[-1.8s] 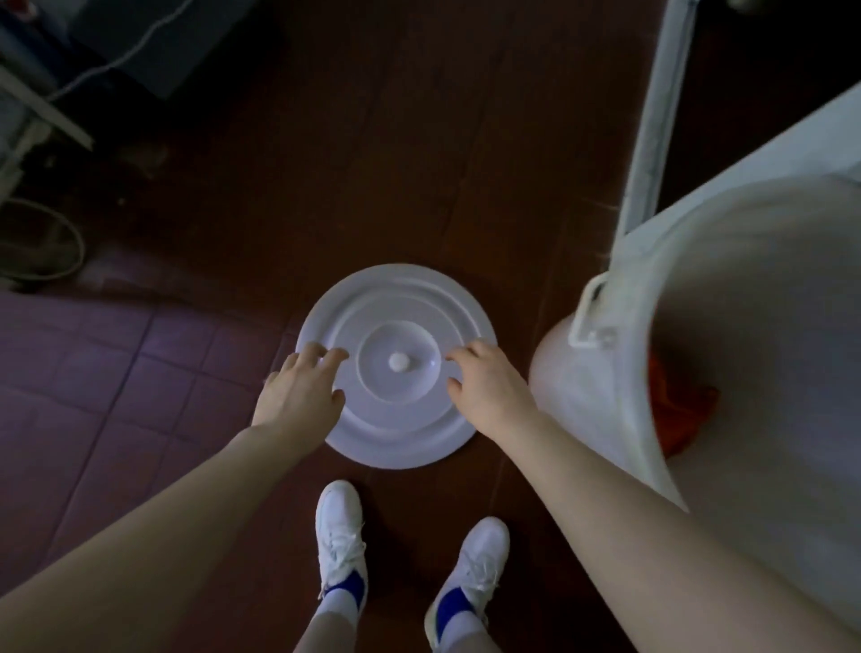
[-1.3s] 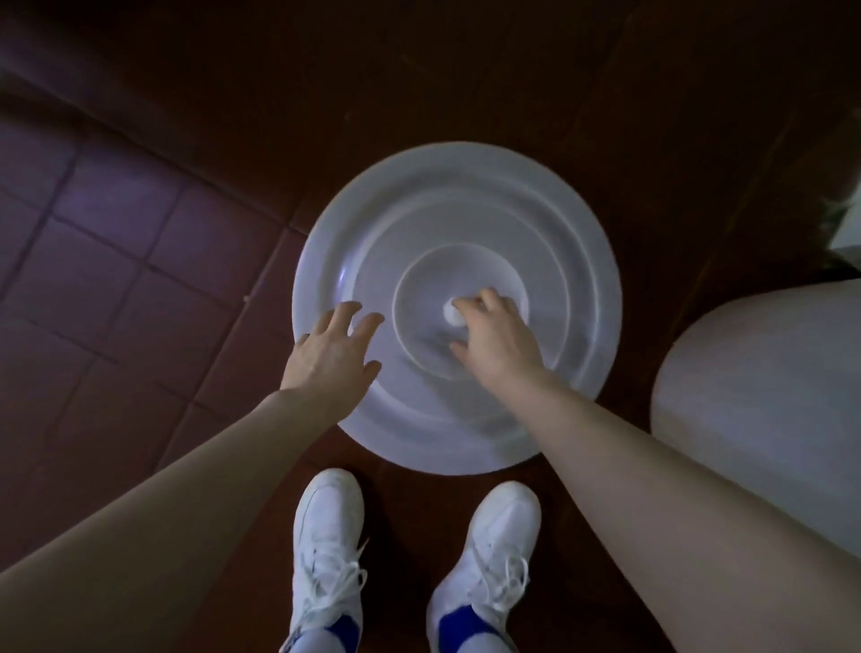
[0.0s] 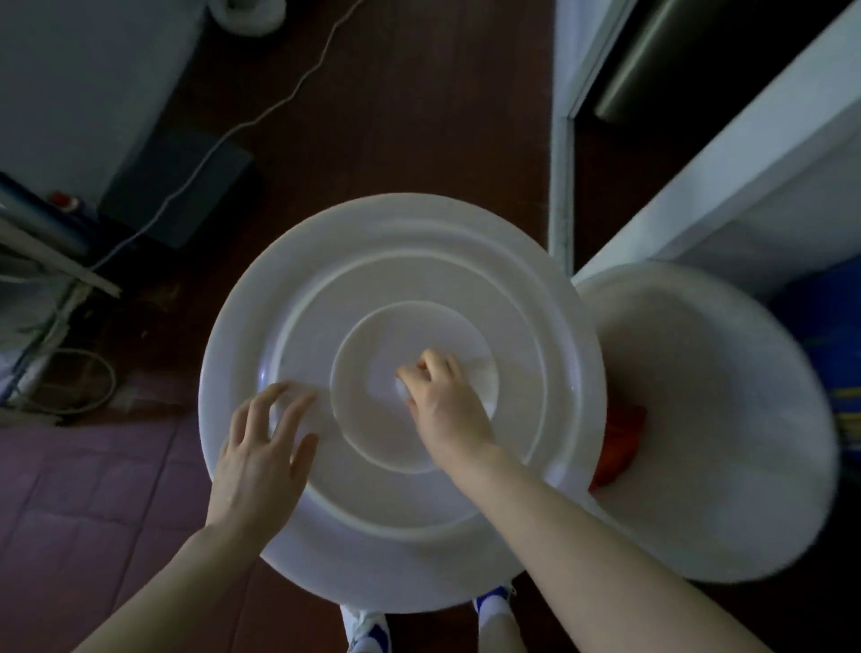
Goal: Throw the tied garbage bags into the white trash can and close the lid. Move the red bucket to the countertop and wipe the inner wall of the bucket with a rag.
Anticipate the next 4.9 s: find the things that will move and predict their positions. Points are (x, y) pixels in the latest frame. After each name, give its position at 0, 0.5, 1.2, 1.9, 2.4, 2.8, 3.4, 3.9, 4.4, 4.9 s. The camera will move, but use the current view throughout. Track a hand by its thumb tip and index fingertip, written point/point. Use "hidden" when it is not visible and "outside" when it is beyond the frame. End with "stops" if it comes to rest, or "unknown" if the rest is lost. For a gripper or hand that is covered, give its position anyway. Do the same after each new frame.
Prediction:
white round trash can lid: (404, 397) (690, 399) (693, 407) stops
left hand: (312, 443)/(309, 397) (591, 396)/(597, 358) (617, 391)/(625, 360) (586, 382)/(588, 344) outside unknown
right hand: (414, 384)/(400, 373) (699, 391)/(684, 376) (701, 400)/(686, 385) (691, 396)/(686, 362) (230, 380)/(204, 295) unknown

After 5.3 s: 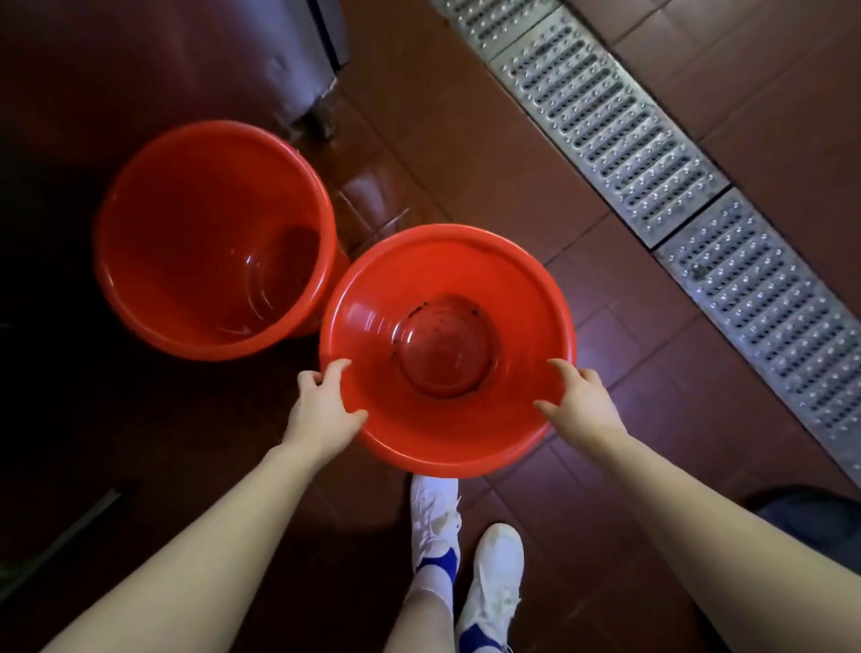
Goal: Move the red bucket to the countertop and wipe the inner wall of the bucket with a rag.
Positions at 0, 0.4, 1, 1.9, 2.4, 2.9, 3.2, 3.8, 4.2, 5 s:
red plastic bucket: (448, 350) (471, 358) outside hidden hidden hidden hidden hidden hidden hidden
left hand: (364, 410)/(346, 358) (364, 411)/(363, 350) outside unknown
right hand: (536, 404)/(550, 360) (592, 398)/(588, 353) outside unknown

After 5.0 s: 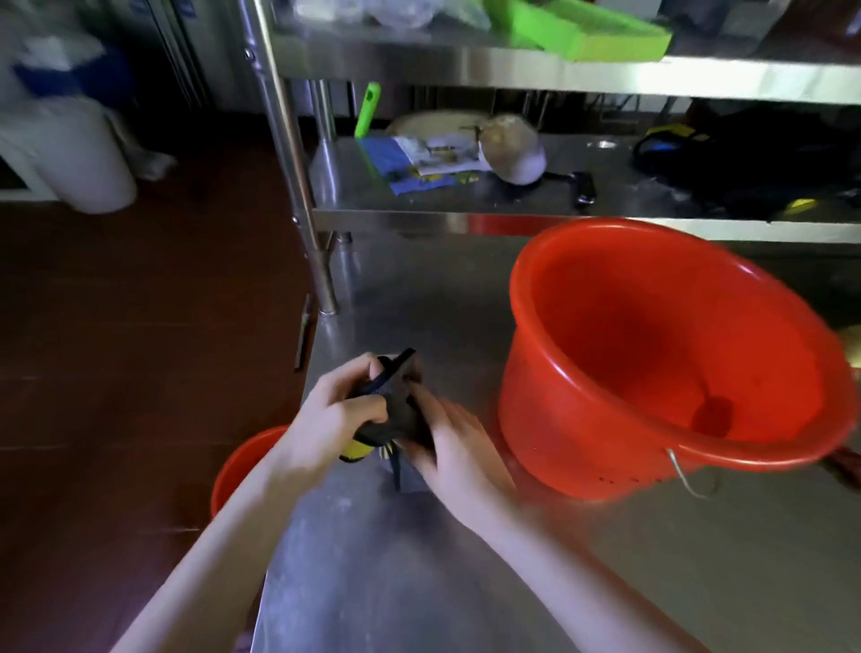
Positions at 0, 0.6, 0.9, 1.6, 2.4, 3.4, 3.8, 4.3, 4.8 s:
red plastic bucket: (666, 357) (666, 357) (642, 368) (640, 364) (617, 371) (602, 366) (594, 365) (593, 374) (594, 377)
gray and yellow rag: (390, 415) (666, 410) (631, 442) (659, 438) (716, 430) (666, 420) (704, 407) (677, 426) (649, 447)
left hand: (384, 416)/(367, 403) (753, 350)/(756, 315) (626, 428)/(621, 391) (681, 455)/(625, 409) (612, 442)/(577, 390) (638, 464)/(605, 421) (602, 434)/(566, 398) (596, 455)/(549, 391) (666, 510)/(615, 454)
right hand: (400, 443)/(404, 383) outside (767, 461)/(740, 432) (702, 427)/(704, 437) (781, 406)/(766, 431) (759, 406)/(749, 435) (772, 380)/(760, 398) (770, 410)/(743, 425) (727, 433)/(722, 468)

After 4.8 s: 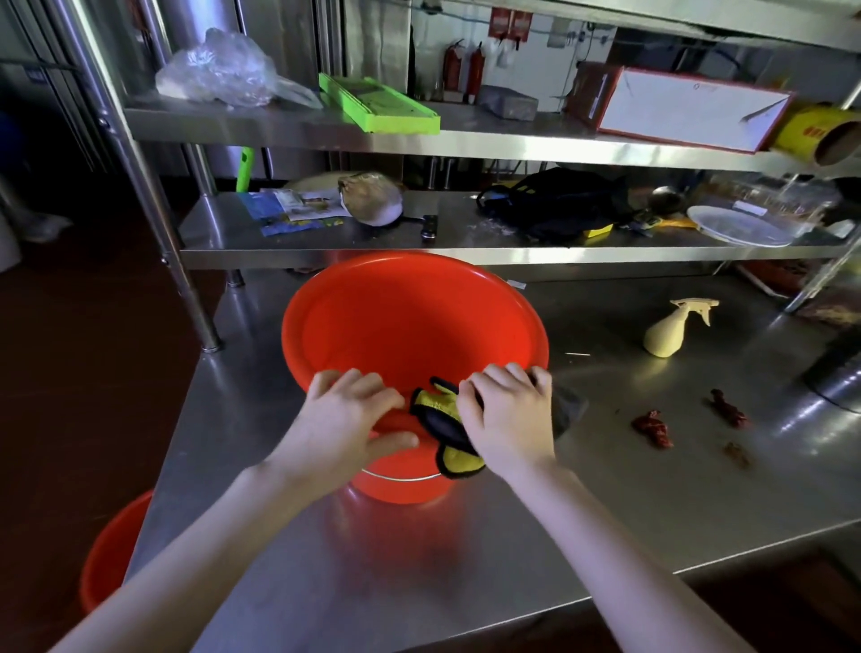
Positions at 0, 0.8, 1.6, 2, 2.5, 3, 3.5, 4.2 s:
red plastic bucket: (414, 366) (410, 370) (409, 372) (406, 371) (407, 367) (407, 367) (406, 365) (391, 365)
gray and yellow rag: (474, 424) (490, 405) (507, 385) (469, 405) (452, 420) (481, 391) (492, 380) (475, 381)
left hand: (422, 442)/(400, 411) (344, 407)/(342, 375) (333, 406)/(331, 384) (386, 425)/(366, 403) (409, 441)/(383, 415) (372, 424)/(363, 393) (340, 412)/(340, 381) (353, 422)/(339, 397)
right hand: (472, 382)/(478, 412) (491, 364)/(495, 388) (516, 345)/(514, 362) (469, 373)/(480, 402) (454, 382)/(459, 416) (489, 355)/(491, 386) (503, 341)/(506, 366) (479, 345)/(485, 376)

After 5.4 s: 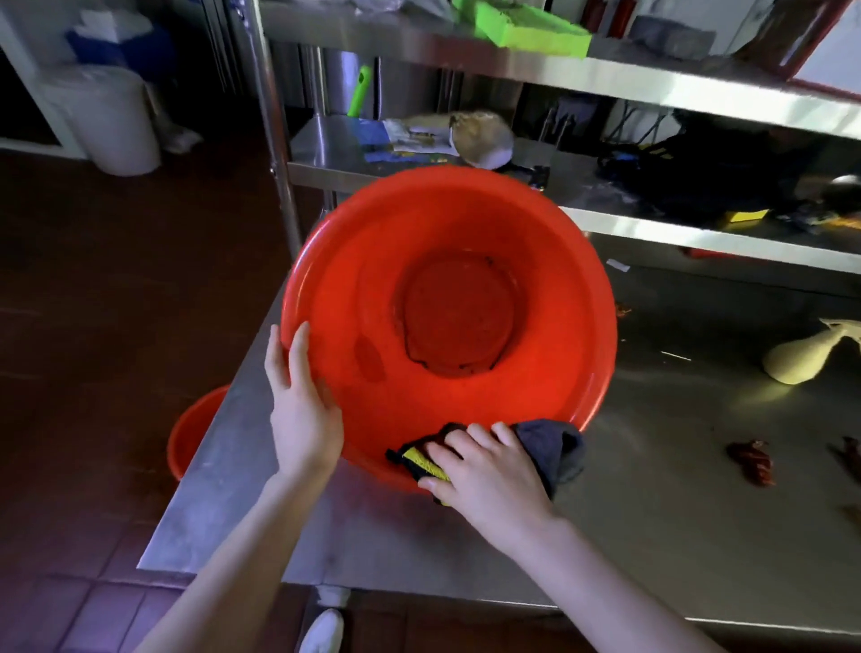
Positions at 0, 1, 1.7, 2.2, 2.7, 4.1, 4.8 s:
red plastic bucket: (449, 330) (457, 321) (444, 312) (429, 305) (426, 305) (453, 304) (436, 292)
gray and yellow rag: (498, 458) (473, 385) (421, 385) (391, 403) (405, 381) (435, 383) (424, 357)
left hand: (313, 388)/(307, 322) (361, 407)/(339, 361) (344, 397)/(333, 360) (339, 383)/(328, 355) (339, 381)/(329, 355) (369, 401)/(352, 368) (360, 395)/(334, 359)
right hand: (426, 479)/(445, 461) (435, 368)/(453, 346) (393, 362)/(403, 339) (352, 404)/(358, 371) (371, 364)/(379, 336) (403, 368)/(409, 342) (394, 339)/(400, 318)

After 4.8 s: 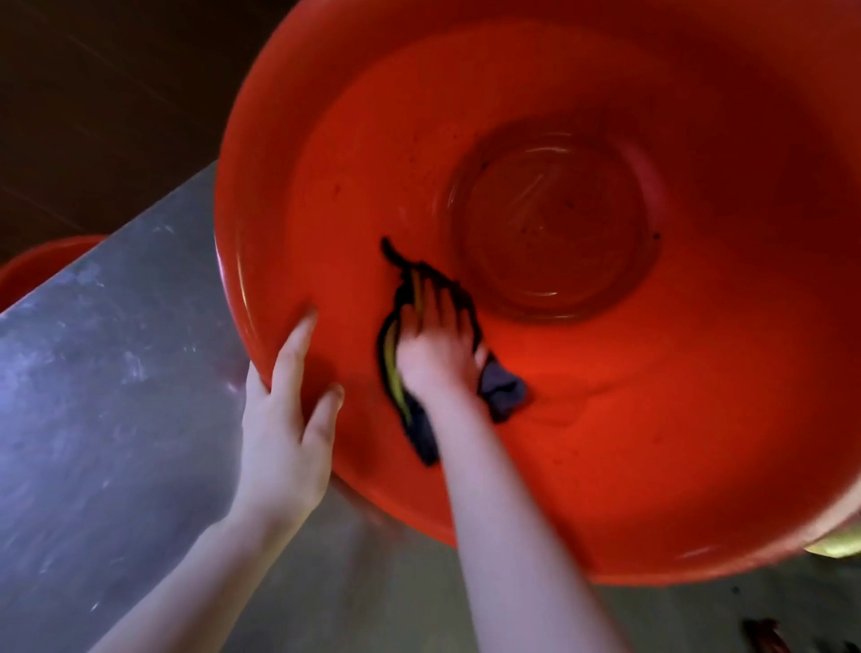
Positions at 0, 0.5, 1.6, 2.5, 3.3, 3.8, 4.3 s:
red plastic bucket: (552, 276) (555, 278) (555, 337) (534, 300) (554, 318) (547, 300) (538, 301)
gray and yellow rag: (444, 353) (408, 404) (423, 414) (456, 329) (414, 415) (388, 416) (467, 343)
left hand: (327, 386)/(310, 309) (310, 376)/(313, 310) (315, 398)/(322, 369) (346, 426)/(349, 355) (312, 400)/(306, 340) (325, 390)/(313, 339) (329, 329)/(319, 261)
right hand: (412, 307)/(433, 276) (348, 358)/(373, 307) (376, 376)/(399, 324) (424, 286)/(443, 265) (361, 367)/(395, 319) (329, 374)/(368, 317) (432, 297)/(454, 273)

